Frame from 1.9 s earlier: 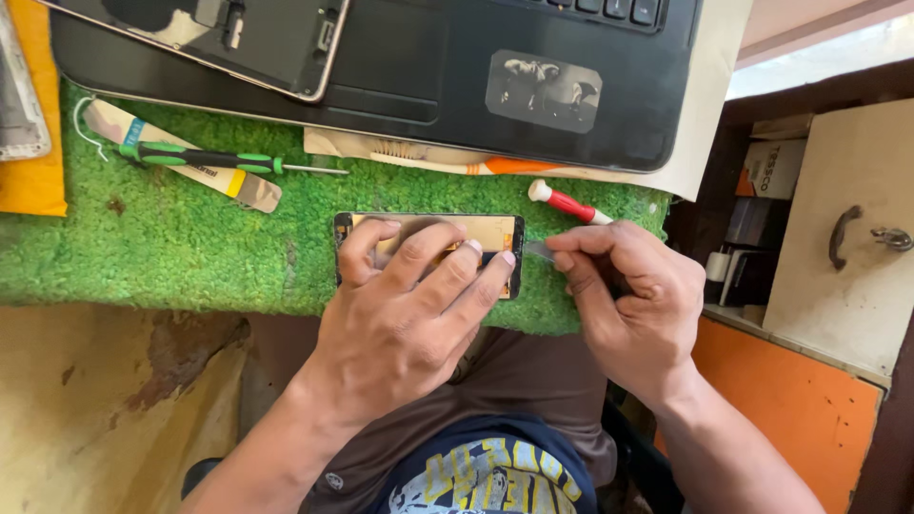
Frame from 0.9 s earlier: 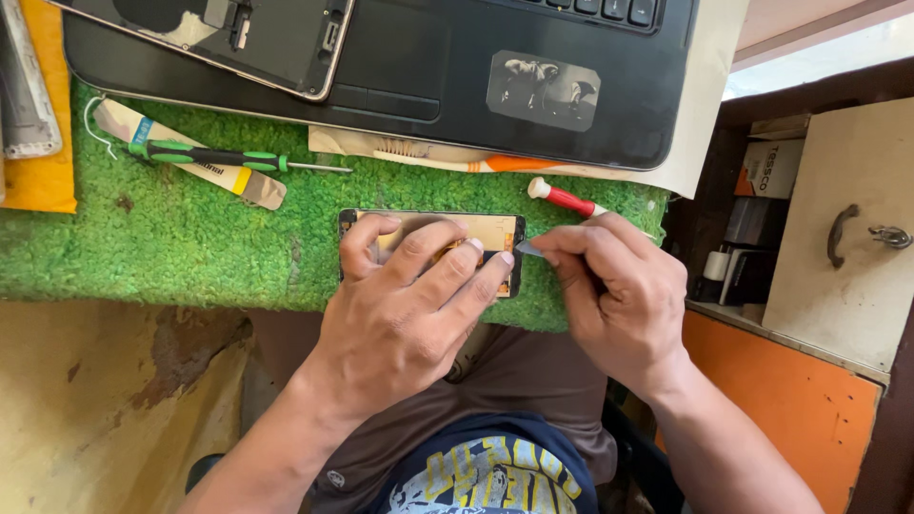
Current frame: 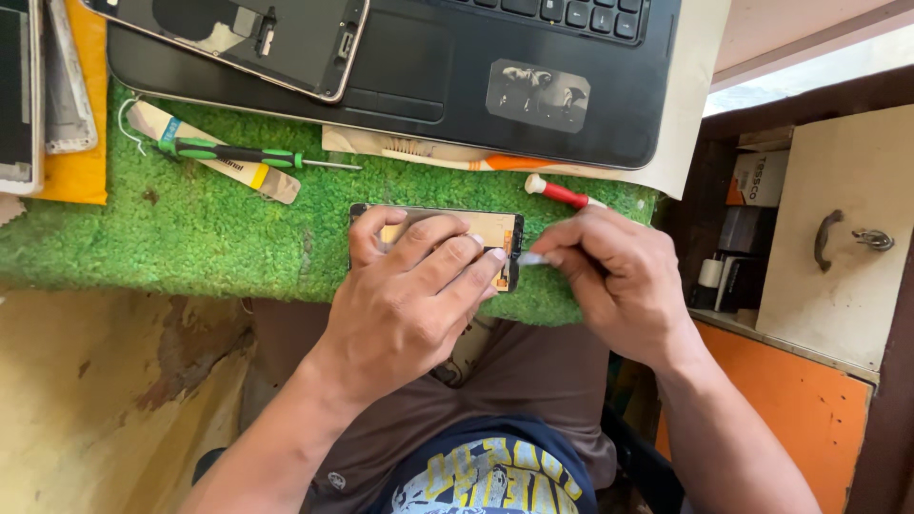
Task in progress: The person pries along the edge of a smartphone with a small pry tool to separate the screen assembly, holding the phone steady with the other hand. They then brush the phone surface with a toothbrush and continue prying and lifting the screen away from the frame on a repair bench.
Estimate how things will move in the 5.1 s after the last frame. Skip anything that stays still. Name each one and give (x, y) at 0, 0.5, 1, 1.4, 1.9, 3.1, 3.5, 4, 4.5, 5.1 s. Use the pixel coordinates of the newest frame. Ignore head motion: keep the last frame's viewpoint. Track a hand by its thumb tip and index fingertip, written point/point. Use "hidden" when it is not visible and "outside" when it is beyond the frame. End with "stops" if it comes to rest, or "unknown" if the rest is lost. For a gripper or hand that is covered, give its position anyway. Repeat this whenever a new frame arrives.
small metal pry blade: (531, 258) (530, 259) (530, 273) (529, 262) (527, 263) hidden hidden (581, 263) hidden hidden
small black plastic strip: hidden hidden hidden hidden hidden hidden hidden (571, 285) (622, 205) (632, 143)
right hand: (555, 250)/(543, 244) (557, 253)/(544, 248) (562, 266)/(543, 257) (561, 257)/(542, 251) (557, 261)/(541, 258) (517, 278)/(519, 265) (531, 299)/(528, 291) (584, 279)/(590, 282) (668, 221)/(649, 219) (654, 159)/(657, 146)

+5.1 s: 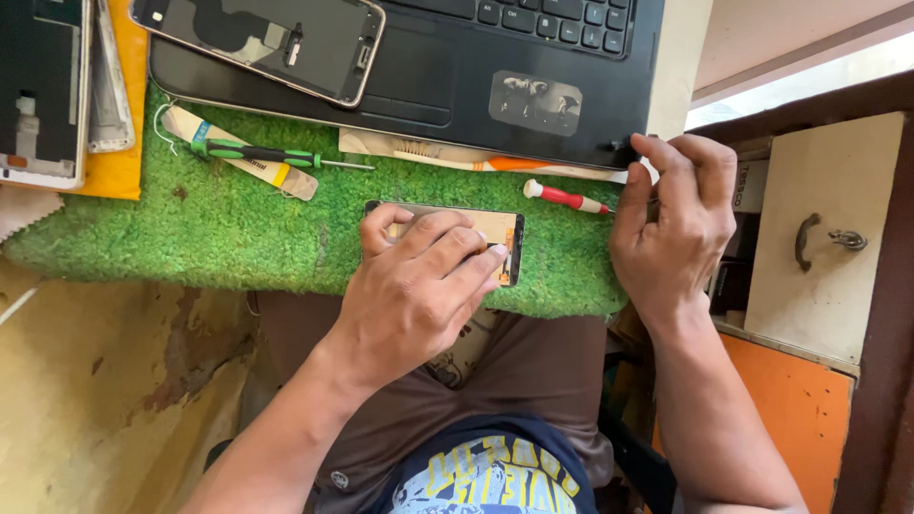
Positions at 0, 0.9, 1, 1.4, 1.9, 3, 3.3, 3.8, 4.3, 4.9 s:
small metal pry blade: hidden (544, 233) (540, 232) (527, 230) (512, 227) stops
left hand: (492, 279)/(500, 254) (490, 282)/(497, 253) (486, 282)/(496, 250) (492, 277)/(492, 237) (487, 259)/(489, 225) (484, 243)/(487, 211) (485, 240)/(488, 211) (485, 239)/(488, 210) (485, 240)/(489, 211) (491, 248)/(494, 216)
right hand: (639, 157)/(641, 145) (565, 242)/(588, 194) (541, 243)/(542, 220) (552, 257)/(529, 236) (529, 236)/(527, 220) (517, 228)/(521, 211) (515, 226)/(521, 214) (515, 224)/(522, 210) (518, 228)/(519, 211) (519, 236)/(522, 217)

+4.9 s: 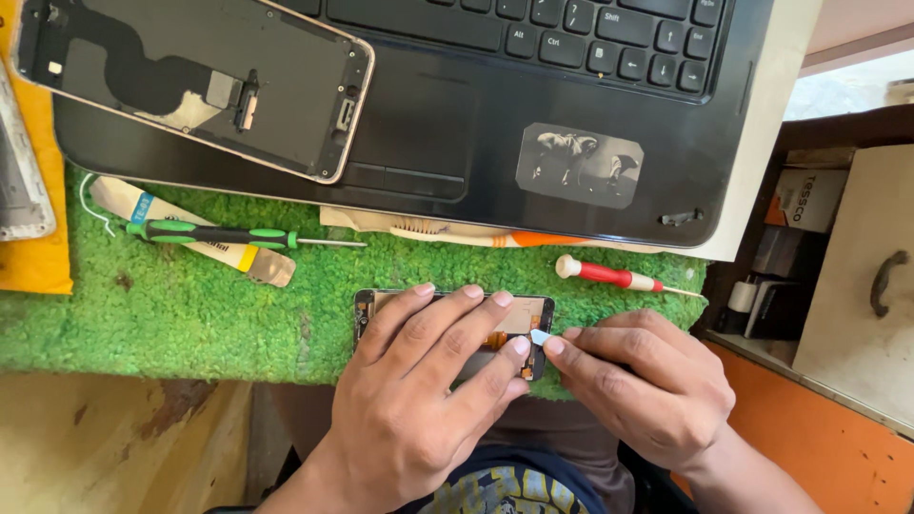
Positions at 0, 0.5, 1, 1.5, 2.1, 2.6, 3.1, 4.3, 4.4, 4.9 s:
right hand: (552, 351)/(557, 338) (555, 353)/(555, 338) (562, 353)/(558, 339) (557, 353)/(556, 339) (561, 359)/(553, 337) (578, 330)/(567, 313) (575, 326)/(559, 306) stops

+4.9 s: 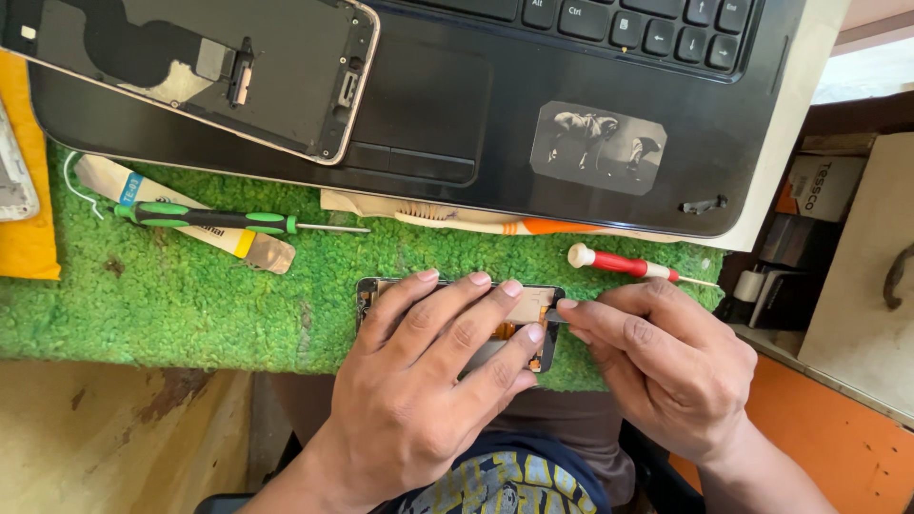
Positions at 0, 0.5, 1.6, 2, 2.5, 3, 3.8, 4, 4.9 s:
small metal pry blade: (554, 314) (556, 316) (550, 335) (551, 336) (548, 338) (552, 323) (553, 322) (547, 335) (547, 337)
right hand: (583, 315)/(577, 300) (583, 317)/(578, 300) (574, 334)/(575, 321) (578, 332)/(578, 322) (571, 331)/(574, 323) (579, 321)/(579, 312) (576, 321)/(581, 314) (566, 330)/(573, 324) (576, 333)/(570, 325)

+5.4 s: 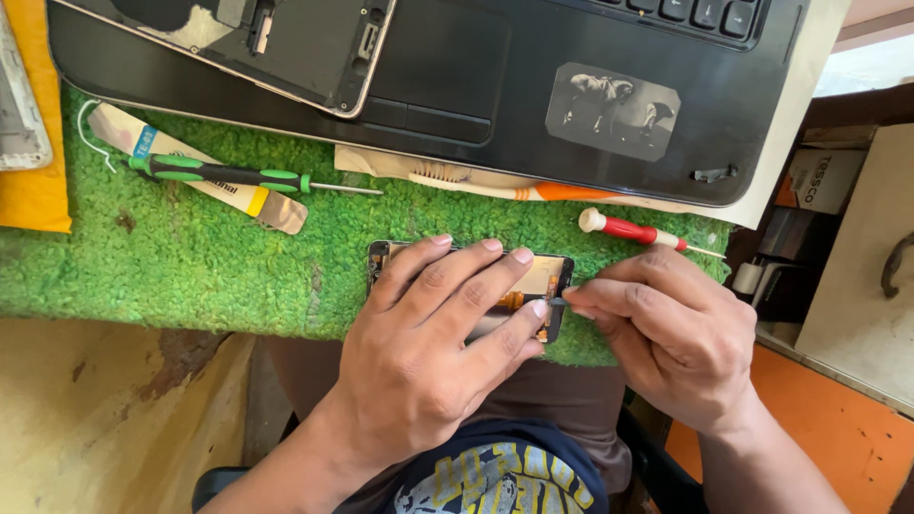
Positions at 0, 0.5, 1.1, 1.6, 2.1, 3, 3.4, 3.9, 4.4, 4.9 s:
small metal pry blade: (557, 301) (562, 287) (560, 303) (563, 290) (566, 292) (562, 300) (565, 295) (567, 292) (559, 301) (565, 284)

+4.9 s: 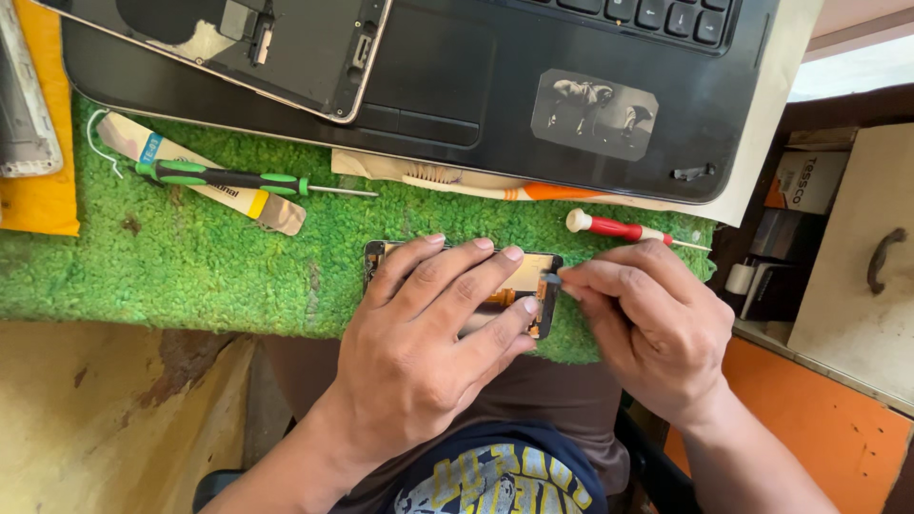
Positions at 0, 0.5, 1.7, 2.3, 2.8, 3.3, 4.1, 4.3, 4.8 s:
small metal pry blade: (553, 278) (551, 295) (550, 295) (554, 290) (549, 300) (552, 287) stops

